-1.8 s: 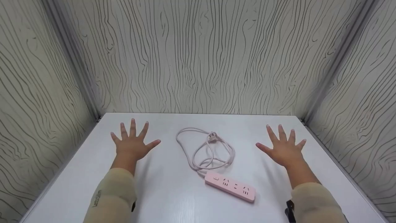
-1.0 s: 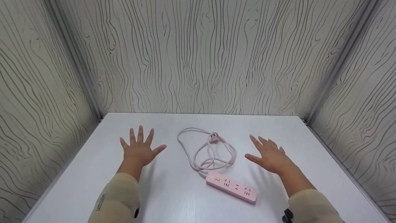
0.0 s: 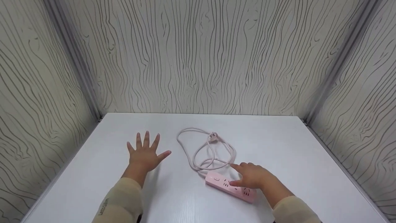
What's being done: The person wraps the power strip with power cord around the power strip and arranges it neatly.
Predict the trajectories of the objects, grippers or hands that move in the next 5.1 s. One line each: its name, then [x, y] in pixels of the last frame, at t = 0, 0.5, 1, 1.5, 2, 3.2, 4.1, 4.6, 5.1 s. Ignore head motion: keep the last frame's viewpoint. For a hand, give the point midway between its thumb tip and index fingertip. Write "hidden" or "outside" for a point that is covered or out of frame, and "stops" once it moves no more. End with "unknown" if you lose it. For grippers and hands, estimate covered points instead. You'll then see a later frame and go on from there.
pink power strip with cord: [230, 187] [230, 186] [230, 186] [230, 182] [232, 177] [236, 157] [235, 156] stops
right hand: [235, 180] [234, 194] [234, 190] [236, 186] [236, 181] [240, 164] [237, 163] stops

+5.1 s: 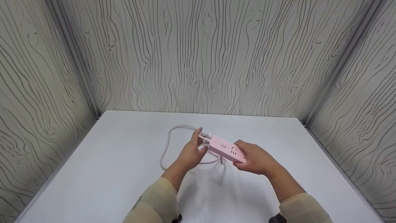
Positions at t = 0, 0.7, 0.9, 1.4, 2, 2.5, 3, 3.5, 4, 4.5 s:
pink power strip with cord: [235, 154] [233, 147] [232, 145] [232, 149] [235, 152] [236, 161] [235, 166] [235, 165] [232, 160] [228, 153]
left hand: [210, 142] [225, 151] [224, 152] [228, 157] [224, 166] [223, 169] [229, 172] [228, 161] [225, 151] [220, 148]
right hand: [236, 162] [235, 155] [234, 153] [233, 148] [239, 157] [237, 167] [232, 172] [231, 172] [230, 166] [226, 153]

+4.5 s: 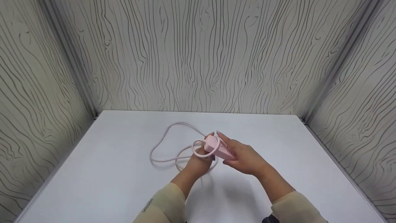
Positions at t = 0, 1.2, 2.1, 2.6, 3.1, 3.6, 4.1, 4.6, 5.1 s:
pink power strip with cord: [227, 152] [234, 140] [240, 140] [237, 145] [233, 156] [230, 161] [226, 164] [225, 160] [225, 154]
left hand: [220, 148] [208, 154] [205, 161] [217, 169] [230, 164] [230, 154] [219, 142] stops
right hand: [225, 153] [236, 142] [245, 143] [240, 149] [238, 162] [235, 167] [227, 168] [224, 165] [223, 160]

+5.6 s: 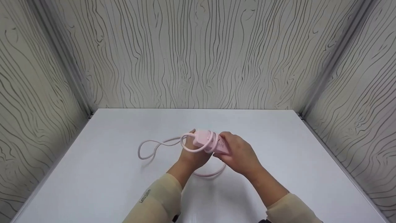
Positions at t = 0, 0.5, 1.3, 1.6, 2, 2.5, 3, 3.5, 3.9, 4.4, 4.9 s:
pink power strip with cord: [218, 145] [220, 142] [229, 138] [230, 137] [228, 137] [227, 137] [229, 139] [230, 141] [227, 139] [226, 136] [222, 145]
left hand: [218, 147] [216, 150] [196, 157] [199, 166] [201, 166] [200, 163] [205, 164] [198, 162] [197, 159] [204, 164] [209, 162]
right hand: [222, 151] [223, 148] [233, 142] [234, 142] [231, 141] [232, 141] [237, 144] [234, 150] [234, 151] [233, 147] [232, 155]

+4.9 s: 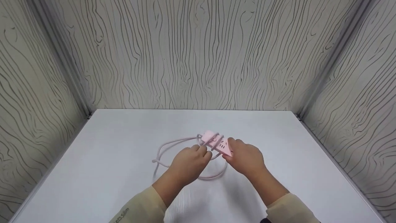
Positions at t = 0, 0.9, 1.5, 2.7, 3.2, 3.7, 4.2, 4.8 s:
pink power strip with cord: [222, 145] [214, 168] [215, 171] [210, 153] [216, 143] [219, 140] [217, 143] [228, 137]
left hand: [208, 162] [213, 156] [223, 152] [209, 156] [210, 154] [216, 165] [215, 167] [215, 168]
right hand: [231, 155] [225, 175] [222, 178] [215, 153] [223, 146] [226, 144] [226, 147] [237, 142]

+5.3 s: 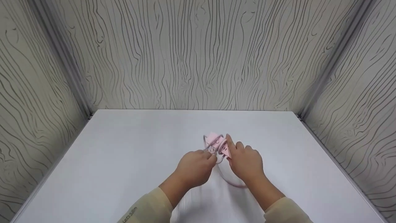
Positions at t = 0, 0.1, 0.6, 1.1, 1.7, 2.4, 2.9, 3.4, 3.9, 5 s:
pink power strip with cord: [223, 147] [221, 150] [216, 162] [214, 172] [211, 178] [209, 178] [210, 170] [215, 158] [219, 152] [222, 152]
left hand: [216, 167] [216, 169] [215, 164] [221, 159] [214, 163] [212, 159] [207, 159] [201, 157] [201, 179] [192, 163]
right hand: [233, 152] [231, 155] [225, 166] [223, 178] [222, 179] [213, 179] [214, 172] [222, 160] [226, 155] [230, 156]

